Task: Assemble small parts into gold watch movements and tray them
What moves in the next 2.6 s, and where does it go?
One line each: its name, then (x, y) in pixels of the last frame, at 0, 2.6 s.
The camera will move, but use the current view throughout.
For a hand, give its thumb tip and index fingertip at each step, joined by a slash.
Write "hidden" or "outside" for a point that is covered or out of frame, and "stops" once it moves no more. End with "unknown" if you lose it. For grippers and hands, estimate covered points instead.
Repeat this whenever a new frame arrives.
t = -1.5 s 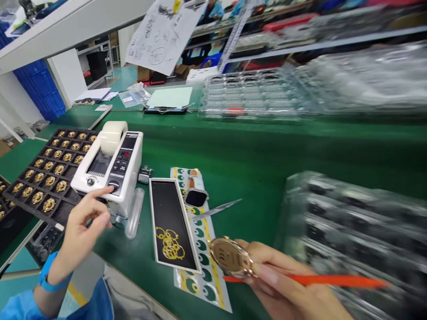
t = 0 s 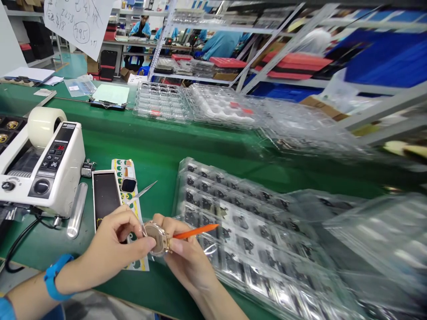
orange plastic stick: (190, 233) (149, 158)
gold watch case: (155, 239) (143, 148)
left hand: (152, 241)/(135, 242) outside
right hand: (169, 239)/(168, 254) (147, 159)/(146, 159)

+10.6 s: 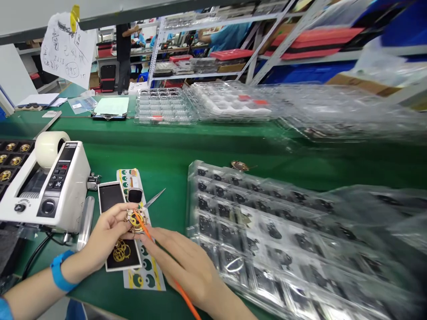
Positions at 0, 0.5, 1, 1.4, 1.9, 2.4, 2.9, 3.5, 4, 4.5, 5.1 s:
orange plastic stick: (167, 268) (226, 256) (164, 252) (165, 240) (141, 256) (290, 194) (274, 209) (284, 193) (300, 197) (159, 238) (163, 259)
gold watch case: (137, 220) (130, 230) (139, 231) (140, 235) (118, 203) (115, 201) (119, 207) (119, 207) (120, 210) (131, 219) (133, 221)
clear plastic tray of black parts: (280, 240) (280, 240) (280, 240) (280, 240) (280, 240) (280, 240) (269, 244) (232, 241) (230, 240) (242, 244) (242, 244)
left hand: (139, 221)/(140, 208) (145, 240)/(138, 228) (146, 246)/(149, 222) (142, 245)/(153, 225) (125, 214)/(120, 193) (123, 203)/(116, 189) (123, 209)/(120, 196) (122, 208)/(118, 195) (125, 211)/(122, 199) (135, 225)/(137, 203) (146, 237)/(137, 235)
right hand: (162, 251)/(142, 242) (210, 241)/(176, 224) (151, 232)/(146, 232) (151, 232)/(149, 240) (140, 250)/(141, 260) (277, 199)/(266, 201) (256, 205)/(270, 222) (262, 197)/(267, 203) (279, 195)/(265, 196) (156, 226)/(147, 232) (146, 235)/(136, 231)

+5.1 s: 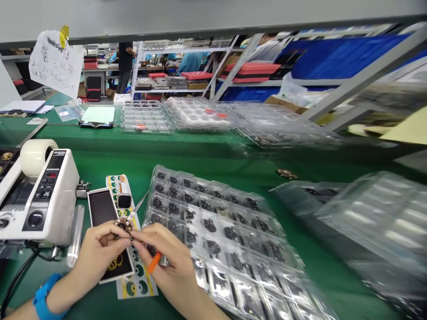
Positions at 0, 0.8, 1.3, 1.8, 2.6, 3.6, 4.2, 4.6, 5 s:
orange plastic stick: (154, 262) (167, 233) (163, 236) (153, 234) (160, 263) (146, 239) (161, 264) (156, 262) (156, 262)
gold watch case: (124, 227) (136, 234) (136, 235) (134, 235) (128, 237) (129, 240) (129, 242) (125, 245) (125, 247)
left hand: (137, 242)/(129, 241) (137, 242)/(142, 218) (140, 247)/(143, 225) (144, 239)/(137, 227) (131, 237)/(126, 239) (133, 240)/(130, 244) (142, 241)/(132, 231) (134, 247)/(133, 237) (133, 248)/(134, 239)
right hand: (138, 240)/(128, 237) (143, 231)/(144, 242) (143, 232)/(144, 243) (141, 230)/(140, 243) (139, 239)/(139, 232) (139, 237)/(137, 248) (142, 243)/(136, 242) (138, 242)/(132, 242) (137, 242)/(131, 243)

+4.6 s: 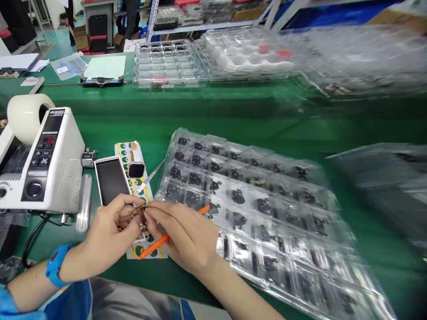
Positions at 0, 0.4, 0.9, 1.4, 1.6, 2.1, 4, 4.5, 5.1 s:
orange plastic stick: (172, 234) (173, 234) (170, 243) (179, 245) (175, 241) (178, 249) (200, 232) (177, 228) (175, 224)
gold watch case: (136, 216) (135, 217) (139, 216) (135, 220) (135, 220) (133, 219) (156, 250) (150, 258) (148, 253)
left hand: (146, 218)/(144, 207) (144, 218)/(146, 209) (147, 212)/(134, 209) (153, 228)/(137, 213) (151, 226)/(139, 214) (147, 224)/(138, 212) (41, 232)/(47, 251) (139, 239)/(129, 262) (139, 241)/(134, 262)
right hand: (150, 213)/(144, 213) (149, 213)/(143, 214) (154, 216)/(152, 213) (152, 219)/(152, 230) (151, 215)/(153, 233) (151, 220)/(153, 236) (171, 242)/(155, 247) (164, 240)/(153, 246) (162, 237)/(153, 243)

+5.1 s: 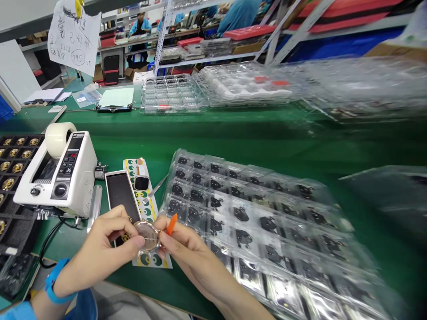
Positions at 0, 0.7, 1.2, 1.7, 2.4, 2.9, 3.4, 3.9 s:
orange plastic stick: (172, 224) (173, 224) (177, 248) (173, 138) hidden hidden (209, 199) (191, 225)
gold watch case: (147, 236) (145, 236) (145, 280) (158, 204) (168, 142) stops
gold watch case: hidden hidden hidden hidden hidden (20, 163) (142, 223) (129, 199)
clear plastic tray of black parts: (250, 227) (250, 227) (250, 227) (250, 227) hidden hidden (222, 194) (222, 194)
left hand: (143, 236)/(138, 253) (118, 220)/(121, 229) outside/(180, 258) (54, 236)/(66, 236) (34, 169)/(28, 171) (22, 157)/(15, 162) (139, 222)/(125, 216) (132, 201)/(133, 186)
right hand: (160, 230)/(155, 242) (160, 229)/(154, 242) (164, 264)/(145, 265) (154, 140)/(159, 147) unknown

